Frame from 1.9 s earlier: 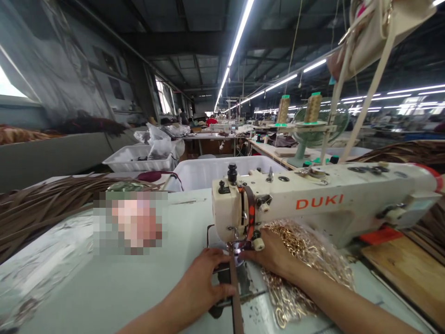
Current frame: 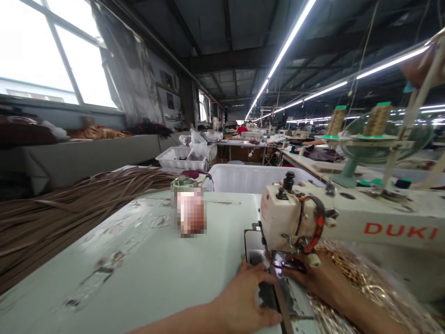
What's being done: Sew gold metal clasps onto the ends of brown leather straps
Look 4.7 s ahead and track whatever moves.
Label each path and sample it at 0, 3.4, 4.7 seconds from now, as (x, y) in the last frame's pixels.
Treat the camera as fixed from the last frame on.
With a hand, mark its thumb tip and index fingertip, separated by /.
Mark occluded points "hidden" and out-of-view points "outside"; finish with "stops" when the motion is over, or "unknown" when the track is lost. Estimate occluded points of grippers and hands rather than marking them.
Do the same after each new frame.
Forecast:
brown leather strap: (281, 299) outside (280, 305)
left hand: (282, 330)/(284, 287) outside/(266, 315) (255, 323)/(279, 288)
right hand: (286, 269)/(284, 266) (317, 321)/(314, 324) (292, 290)/(283, 291)

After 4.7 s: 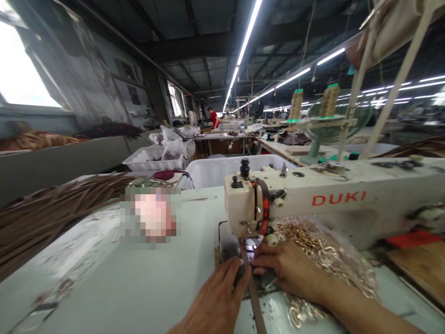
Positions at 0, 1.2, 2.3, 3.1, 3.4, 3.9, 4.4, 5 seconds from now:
brown leather strap: (252, 288) (254, 288) hidden (248, 269) (249, 281) stops
left hand: (231, 310)/(252, 271) (237, 298)/(253, 278) unknown

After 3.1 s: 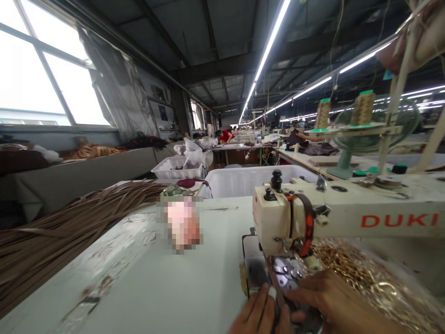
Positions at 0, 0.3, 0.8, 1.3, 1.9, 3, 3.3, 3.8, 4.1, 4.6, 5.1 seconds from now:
brown leather strap: (278, 293) (281, 308) (286, 311) (286, 310) (283, 310) (285, 309) (286, 308) (284, 306) (285, 309) stops
left hand: (277, 330)/(288, 312) (276, 333)/(289, 310) (269, 328)/(287, 306) (266, 326)/(286, 305) (272, 327)/(286, 305) (283, 333)/(289, 308) (267, 327)/(291, 313) (275, 330)/(291, 309) (277, 329)/(291, 308) (259, 327)/(290, 308) (263, 326)/(289, 306)
right hand: (297, 311)/(291, 313) (300, 315)/(298, 316) (304, 316)/(300, 318) (299, 317)/(302, 321) (301, 299)/(300, 307) (319, 279)/(309, 277) (301, 293)/(295, 293) (312, 314)/(289, 308) (321, 317)/(289, 306) (306, 316)/(289, 308) (315, 318)/(291, 311)

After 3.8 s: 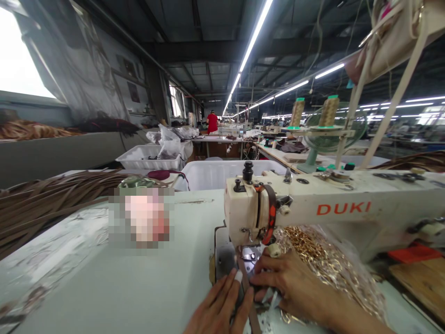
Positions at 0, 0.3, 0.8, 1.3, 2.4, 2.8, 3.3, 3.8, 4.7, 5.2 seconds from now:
left hand: (237, 313)/(253, 291) (238, 312)/(252, 291) (222, 313)/(252, 290) (226, 311)/(251, 289) (246, 315)/(252, 296) (250, 319)/(254, 309) (248, 315)/(256, 300) (249, 316)/(256, 303) (250, 318)/(256, 302) (250, 324)/(260, 302)
right hand: (270, 293)/(250, 291) (277, 294)/(251, 289) (265, 296)/(251, 292) (272, 296)/(252, 294) (264, 292)/(252, 293) (263, 298)/(254, 296) (266, 290)/(253, 290) (265, 290)/(252, 288) stops

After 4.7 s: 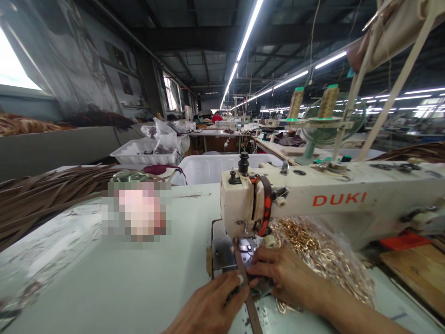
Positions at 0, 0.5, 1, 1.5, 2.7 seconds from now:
brown leather strap: (245, 283) (245, 283) (243, 278) (241, 266) (234, 244)
left hand: (246, 306)/(252, 290) (246, 311)/(256, 291) (254, 330)/(254, 288) (245, 283)/(246, 264) (235, 251)/(245, 241)
right hand: (258, 279)/(250, 279) (258, 280)/(251, 280) (260, 279)/(251, 281) (256, 278)/(252, 279) (255, 258)/(243, 243)

